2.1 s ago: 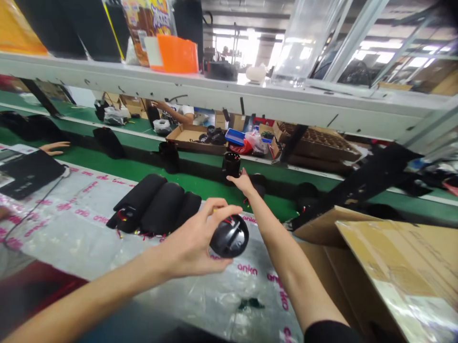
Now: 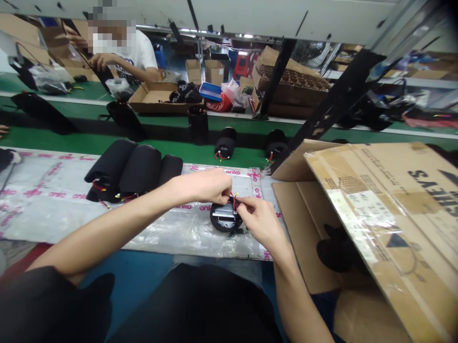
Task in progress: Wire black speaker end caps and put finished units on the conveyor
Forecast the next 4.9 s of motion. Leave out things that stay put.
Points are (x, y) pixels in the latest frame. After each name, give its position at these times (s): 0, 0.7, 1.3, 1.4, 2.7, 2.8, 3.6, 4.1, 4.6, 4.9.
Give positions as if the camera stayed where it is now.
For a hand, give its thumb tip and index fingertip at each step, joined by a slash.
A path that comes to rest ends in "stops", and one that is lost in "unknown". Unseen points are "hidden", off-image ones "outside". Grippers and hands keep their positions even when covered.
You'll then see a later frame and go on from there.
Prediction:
black end cap with strap: hidden hidden hidden hidden (291, 224) (287, 220) (267, 221) (261, 212) (260, 219) (276, 222)
left hand: (222, 198)/(219, 204) (230, 199)/(230, 204) (232, 196)/(229, 198) (238, 153)/(230, 153) (227, 203)/(238, 201) (229, 201)/(230, 201) (232, 205)/(233, 204) (238, 206)/(238, 204) (241, 212)/(234, 205) (246, 210)/(246, 208)
right hand: (240, 206)/(231, 210) (240, 207)/(239, 212) (240, 207)/(243, 218) (239, 208)/(241, 219) (287, 225)/(291, 213) (283, 220)/(283, 210) (262, 225)/(265, 203) (278, 202)/(252, 198) (275, 213)/(253, 206) (297, 211)/(264, 207)

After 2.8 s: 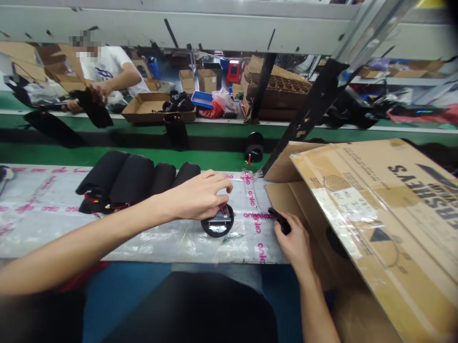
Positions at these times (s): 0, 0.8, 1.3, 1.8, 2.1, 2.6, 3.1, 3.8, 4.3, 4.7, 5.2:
black cylindrical speaker: (218, 218) (221, 221) (218, 219) (215, 218) (218, 220) (214, 216) (210, 216) (207, 213) (201, 217) (208, 215) (213, 212)
black end cap with strap: (280, 221) (261, 224) (249, 214) (243, 219) (256, 221) (239, 205) (228, 206) (224, 205) (211, 208) (207, 212) (212, 208)
left hand: (219, 206)/(220, 206) (222, 210)/(223, 209) (228, 210)/(227, 208) (230, 215)/(224, 209) (236, 214)/(235, 211) (234, 212)/(235, 214) (236, 216)/(235, 216) (229, 216)/(231, 210) (225, 216)/(226, 217) (204, 208)/(215, 198) (205, 213)/(210, 207)
right hand: (276, 222)/(276, 212) (255, 228)/(258, 206) (265, 204)/(241, 201) (262, 215)/(242, 210) (284, 212)/(253, 210) (266, 211)/(250, 190) (261, 220)/(246, 196) (241, 230)/(244, 194) (229, 235)/(235, 195) (212, 240)/(220, 202) (235, 219)/(238, 208)

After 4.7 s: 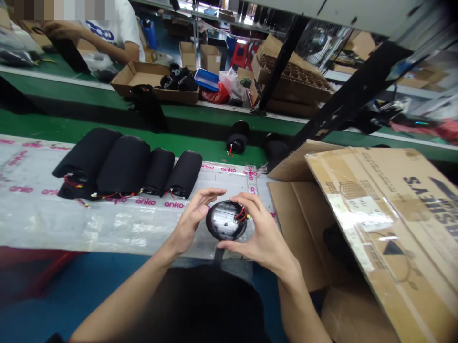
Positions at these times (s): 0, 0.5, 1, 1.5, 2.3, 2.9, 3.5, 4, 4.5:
black cylindrical speaker: (225, 221) (233, 213) (236, 213) (236, 216) (227, 218) (260, 130) (223, 119) (223, 128) (223, 128)
black cylindrical speaker: (238, 137) (238, 137) (238, 137) (238, 137) (232, 128) (207, 107) (220, 222) (233, 218) (233, 210)
black end cap with strap: (227, 219) (231, 212) (234, 212) (234, 215) (226, 216) (262, 123) (223, 107) stops
left hand: (211, 206)/(222, 194) (212, 211)/(216, 204) (211, 208)/(214, 204) (212, 208)/(229, 200) (236, 142)/(234, 125) (222, 110)/(211, 87) (215, 244)/(228, 196) (228, 234)/(223, 196) (228, 222)/(220, 191)
right hand: (217, 241)/(228, 199) (242, 219)/(245, 207) (240, 220)/(240, 211) (230, 239)/(240, 209) (219, 239)/(230, 202) (239, 145)/(252, 133) (219, 129)/(227, 123) (237, 235)/(243, 199) (233, 222)/(240, 193)

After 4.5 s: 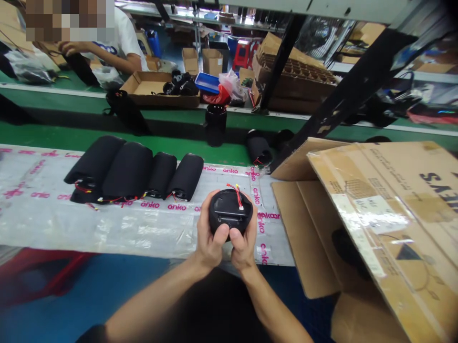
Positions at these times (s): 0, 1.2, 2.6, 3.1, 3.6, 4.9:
black cylindrical speaker: (230, 212) (235, 223) (234, 226) (235, 226) stops
left hand: (226, 225)/(218, 193) (230, 242)/(233, 240) (241, 210)/(246, 213) (235, 210)/(221, 214) (239, 207)/(225, 211) (225, 229)/(221, 233)
right hand: (231, 225)/(239, 195) (244, 240)/(236, 237) (248, 220)/(252, 215) (250, 215)/(252, 217) (248, 214)/(252, 221) (335, 245)/(354, 235)

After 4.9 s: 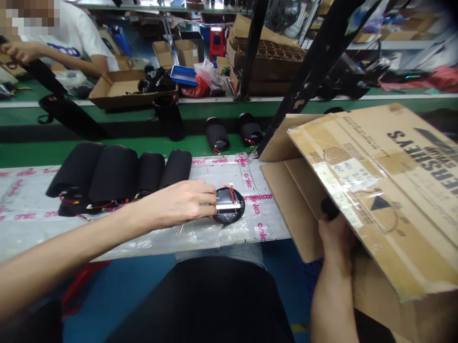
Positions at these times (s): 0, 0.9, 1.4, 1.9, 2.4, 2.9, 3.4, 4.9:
black cylindrical speaker: (228, 205) (233, 204) (232, 210) (239, 210) (240, 209) (238, 208) (230, 206) (231, 216)
black end cap with strap: (329, 208) (261, 193) (254, 210) (268, 189) (270, 200) (268, 203) (244, 199) (230, 212)
left hand: (217, 212)/(215, 218) (242, 197)/(234, 188) (240, 201)/(240, 198) (251, 202)/(252, 202) (250, 199)/(251, 200) (252, 201)/(249, 201) (239, 210)/(246, 204) (220, 221)/(219, 203)
right hand: (323, 213)/(339, 201) (257, 201)/(266, 181) (250, 212)/(249, 201) (286, 180)/(258, 167) (276, 207)/(267, 178) (266, 220)/(264, 183) (224, 216)/(247, 178) (251, 206)/(246, 202)

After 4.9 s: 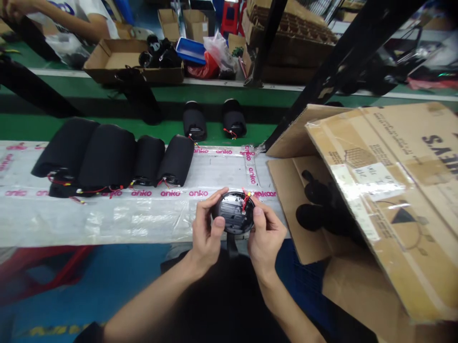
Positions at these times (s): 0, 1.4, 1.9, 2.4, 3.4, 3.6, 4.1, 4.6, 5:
black cylindrical speaker: (233, 215) (225, 207) (203, 79) (168, 91) stops
black cylindrical speaker: (194, 120) (194, 120) (138, 90) (172, 174) (230, 213) (231, 212) (231, 213) (228, 213) (228, 220)
black end cap with strap: (233, 212) (225, 201) (206, 48) (164, 71) stops
left hand: (221, 219)/(221, 200) (195, 102)/(182, 94) (168, 93)/(150, 57) (191, 195)/(167, 115) (228, 224)/(220, 195) (226, 226)/(221, 194) (229, 226)/(222, 192) (223, 204)/(213, 216) (223, 208)/(221, 216)
right hand: (255, 205)/(249, 199) (220, 220)/(232, 191) (194, 90)/(211, 82) (174, 95)/(179, 91) (235, 222)/(237, 197) (235, 223)/(238, 197) (247, 205)/(232, 198) (243, 209)/(233, 208) (301, 225)/(298, 200)

